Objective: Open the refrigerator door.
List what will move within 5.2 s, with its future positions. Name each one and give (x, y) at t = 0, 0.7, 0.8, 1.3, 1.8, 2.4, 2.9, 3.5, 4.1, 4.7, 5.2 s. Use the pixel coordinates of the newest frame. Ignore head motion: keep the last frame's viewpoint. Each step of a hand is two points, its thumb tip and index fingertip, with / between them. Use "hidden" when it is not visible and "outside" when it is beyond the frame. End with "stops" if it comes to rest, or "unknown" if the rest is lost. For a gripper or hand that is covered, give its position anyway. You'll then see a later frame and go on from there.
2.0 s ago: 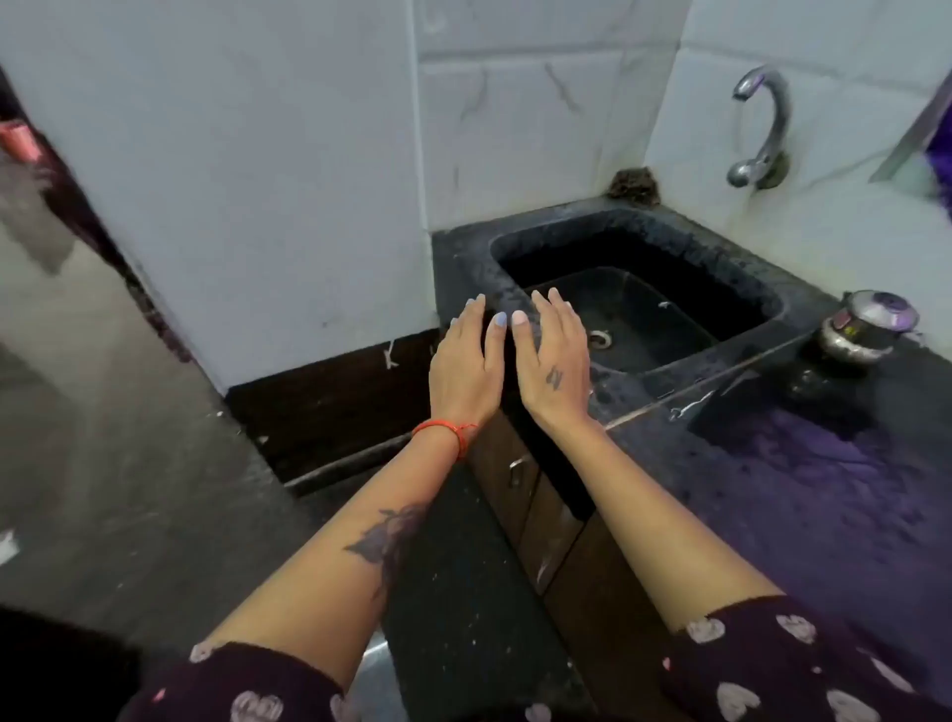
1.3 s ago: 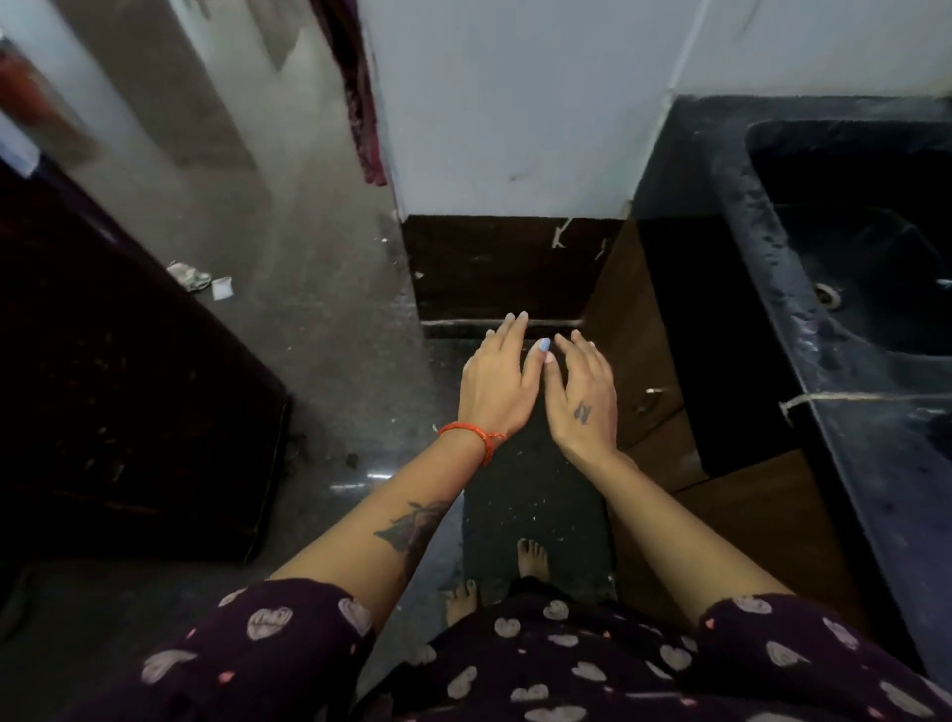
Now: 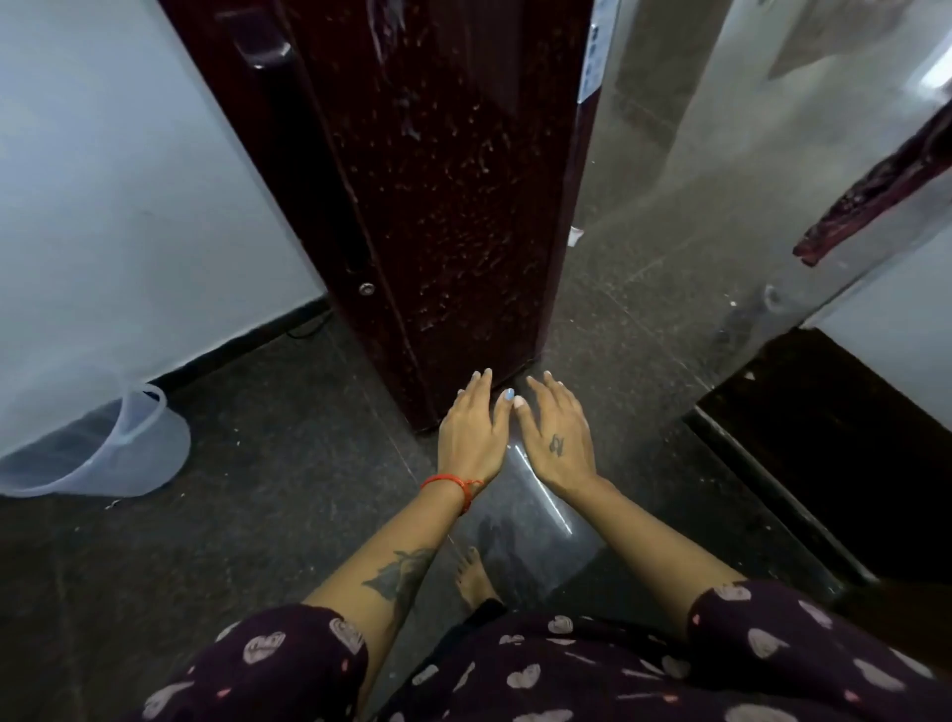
maroon refrigerator door: (439, 186) (439, 186) (439, 186) (437, 89) (457, 110) (512, 148) (598, 192) (674, 241) (734, 220) (764, 190) (776, 187)
left hand: (509, 391)/(486, 366) (360, 250)/(317, 241) (345, 228)/(309, 220) (318, 183)/(315, 184) (320, 178)/(314, 187) (426, 241)/(405, 241) (566, 279)/(504, 283) (737, 288)/(656, 255) (882, 270)/(824, 263) outside outside
right hand: (518, 398)/(530, 376) (374, 249)/(390, 228) (360, 222)/(377, 199) (329, 165)/(329, 163) (330, 162)/(335, 155) (438, 221)/(430, 212) (615, 258)/(584, 251) (822, 300)/(803, 266) (870, 304)/outside outside outside

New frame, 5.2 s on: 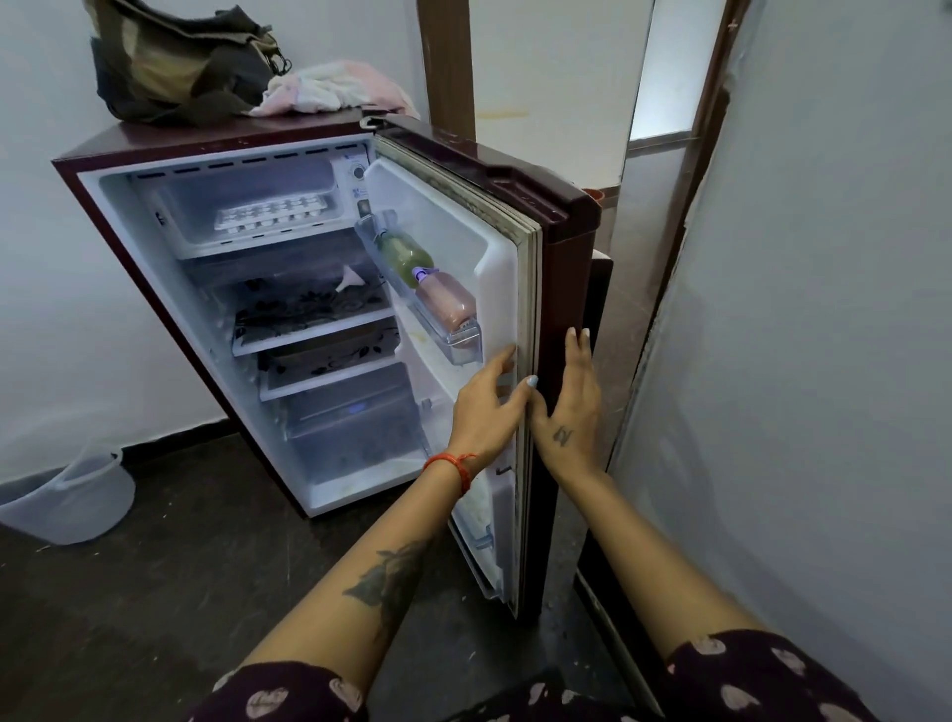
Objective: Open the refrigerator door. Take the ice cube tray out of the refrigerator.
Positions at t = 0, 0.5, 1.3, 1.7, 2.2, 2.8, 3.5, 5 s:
maroon refrigerator door: (476, 350) (548, 336) stops
white ice cube tray: (274, 216) (274, 216) (274, 216) (274, 216) (274, 216) (274, 216) (270, 208) (270, 267)
left hand: (532, 377)/(511, 341) (469, 367)/(448, 344) (315, 381)/(292, 372) (280, 344)/(259, 335) (274, 295)/(251, 288) (257, 227)/(227, 216) (241, 216)/(216, 216) (214, 290)/(198, 281)
right hand: (529, 373)/(572, 329) (486, 380)/(498, 347) (323, 387)/(344, 364) (288, 350)/(316, 331) (287, 299)/(311, 286) (279, 229)/(308, 220) (296, 202)/(323, 193) (313, 258)/(335, 252)

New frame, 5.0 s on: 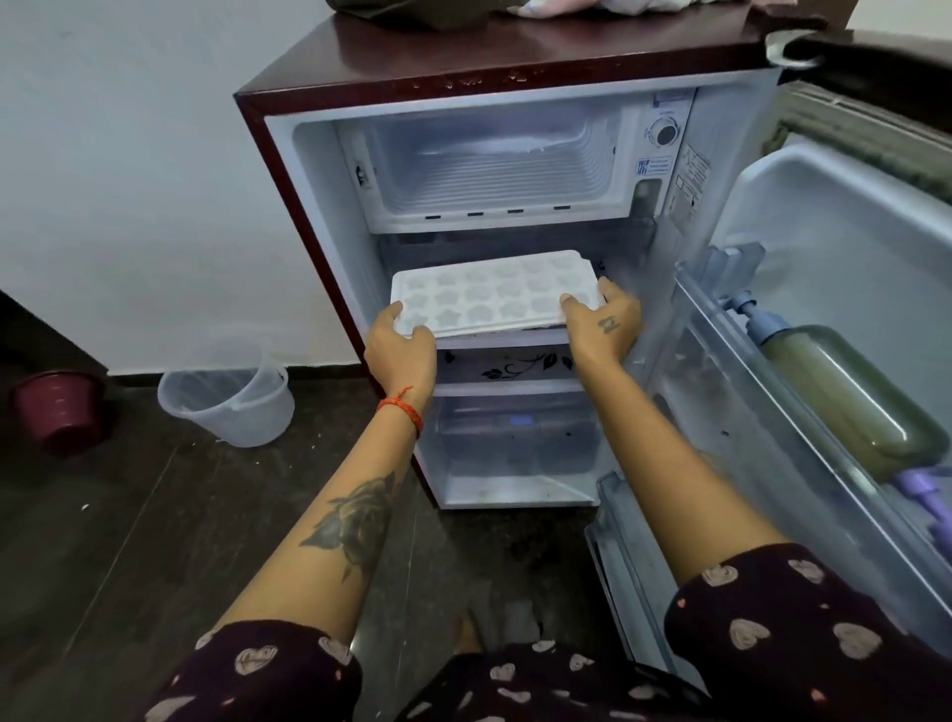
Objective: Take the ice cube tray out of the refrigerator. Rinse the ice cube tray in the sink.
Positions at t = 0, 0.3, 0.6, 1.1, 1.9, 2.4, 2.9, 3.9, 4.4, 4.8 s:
white ice cube tray: (495, 293) (477, 349) (447, 426) (452, 633) outside outside hidden hidden hidden hidden
left hand: (415, 330)/(395, 304) (387, 386)/(368, 359) (345, 461)/(340, 434) (336, 630)/(318, 604) outside outside unknown
right hand: (567, 297)/(598, 285) (556, 364)/(584, 355) (530, 451)/(537, 442) (553, 716)/(577, 683) outside unknown

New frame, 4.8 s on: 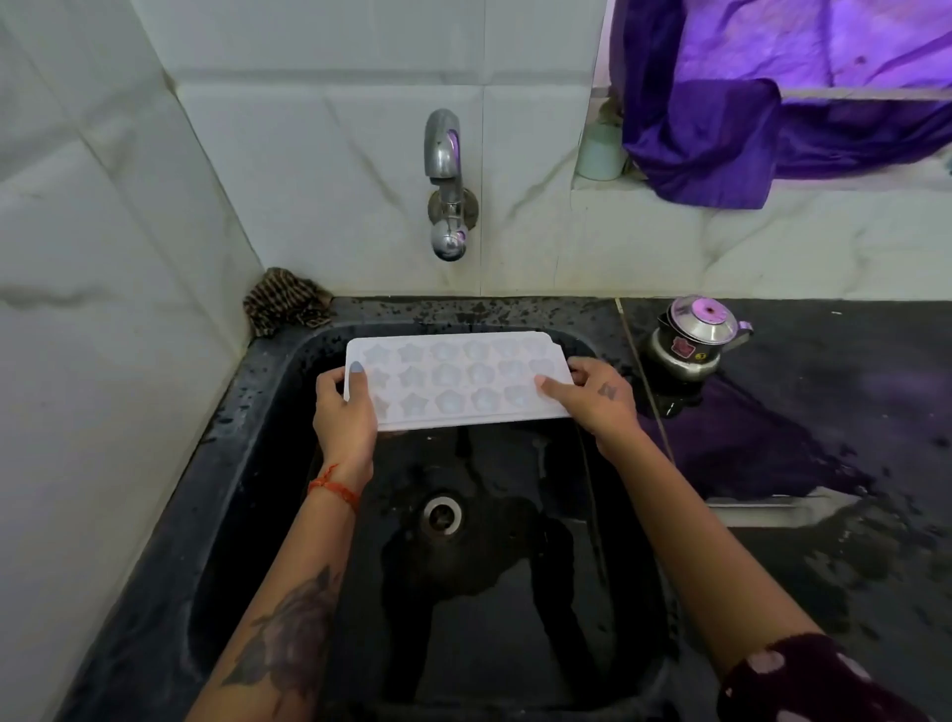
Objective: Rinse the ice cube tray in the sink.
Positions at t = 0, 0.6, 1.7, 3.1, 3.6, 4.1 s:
white ice cube tray: (460, 380) (429, 368) (427, 364) (381, 377) (392, 353) (372, 333)
left hand: (352, 362)/(353, 370) (324, 351)/(329, 362) (322, 351)/(327, 362) (268, 375)/(278, 386) (281, 348)/(291, 352) (258, 336)/(271, 346)
right hand: (536, 375)/(552, 372) (428, 265)/(451, 210) (468, 256)/(452, 229) (469, 340)/(469, 329) (483, 340)/(487, 318) (472, 329)/(462, 301)

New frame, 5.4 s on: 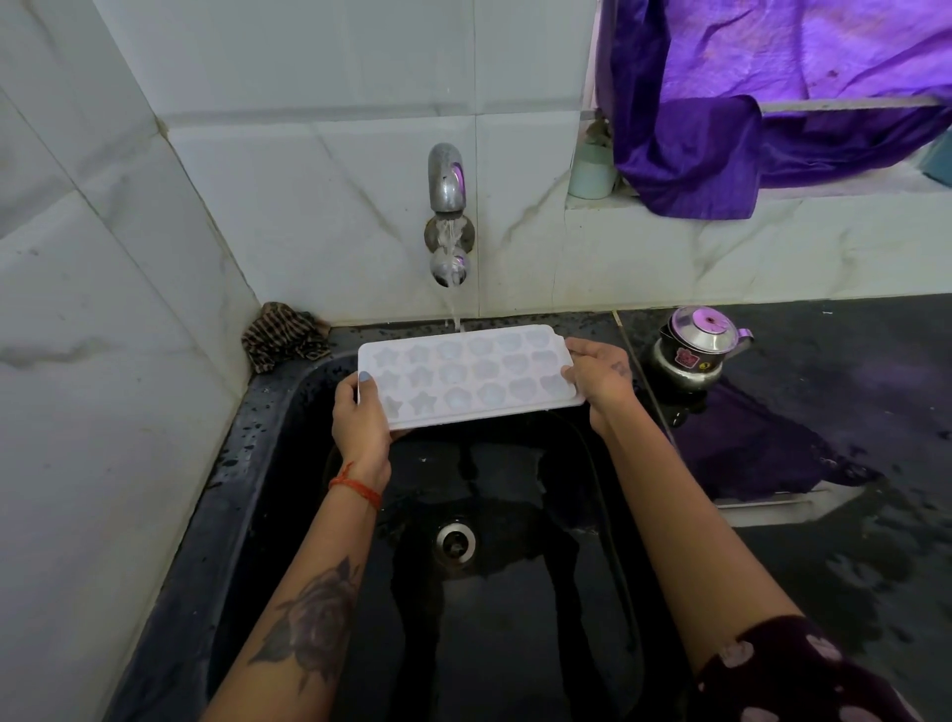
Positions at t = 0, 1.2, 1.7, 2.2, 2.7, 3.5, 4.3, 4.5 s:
white ice cube tray: (469, 375) (506, 385) (527, 369) (528, 361) (513, 359) (462, 367) (424, 385) (422, 384)
left hand: (362, 374)/(368, 372) (402, 383)/(411, 377) (423, 367)/(438, 359) (425, 360)/(437, 349) (410, 360)/(416, 347) (366, 369)/(369, 368) (322, 380)/(341, 397) (317, 379)/(336, 393)
right hand: (563, 376)/(561, 349) (600, 386)/(595, 362) (616, 374)/(617, 349) (617, 365)/(622, 342) (602, 361)/(605, 336) (550, 362)/(555, 339) (512, 364)/(517, 346) (501, 326)/(514, 315)

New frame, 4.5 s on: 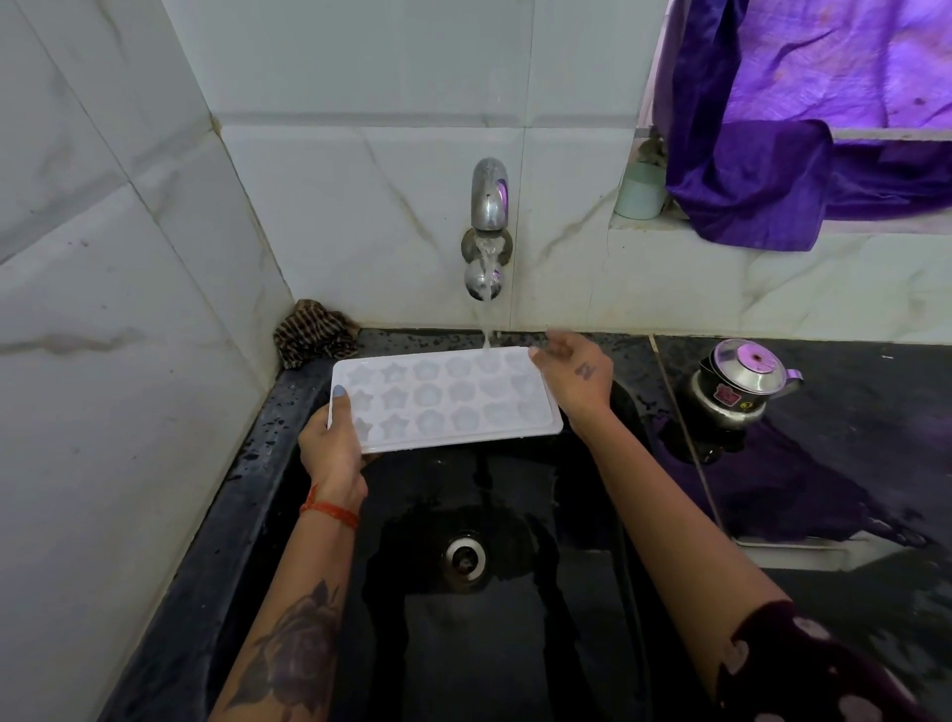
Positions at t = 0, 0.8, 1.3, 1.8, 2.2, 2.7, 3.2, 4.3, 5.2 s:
white ice cube tray: (446, 397) (453, 408) (458, 423) (456, 461) (469, 503) (490, 502) (501, 490) (519, 477) (527, 483)
left hand: (342, 384)/(359, 399) (350, 389)/(368, 403) (350, 404)/(369, 416) (338, 445)/(357, 452) (341, 483)/(362, 501) (358, 477)/(382, 494) (369, 466)/(392, 483) (386, 456)/(408, 474) (393, 456)/(416, 474)
right hand: (532, 346)/(547, 334) (480, 295)/(490, 274) (515, 354)/(522, 346) (517, 441)/(525, 416) (534, 483)/(551, 461) (564, 481)/(564, 450) (577, 466)/(581, 434) (559, 453)/(553, 433) (582, 454)/(576, 447)

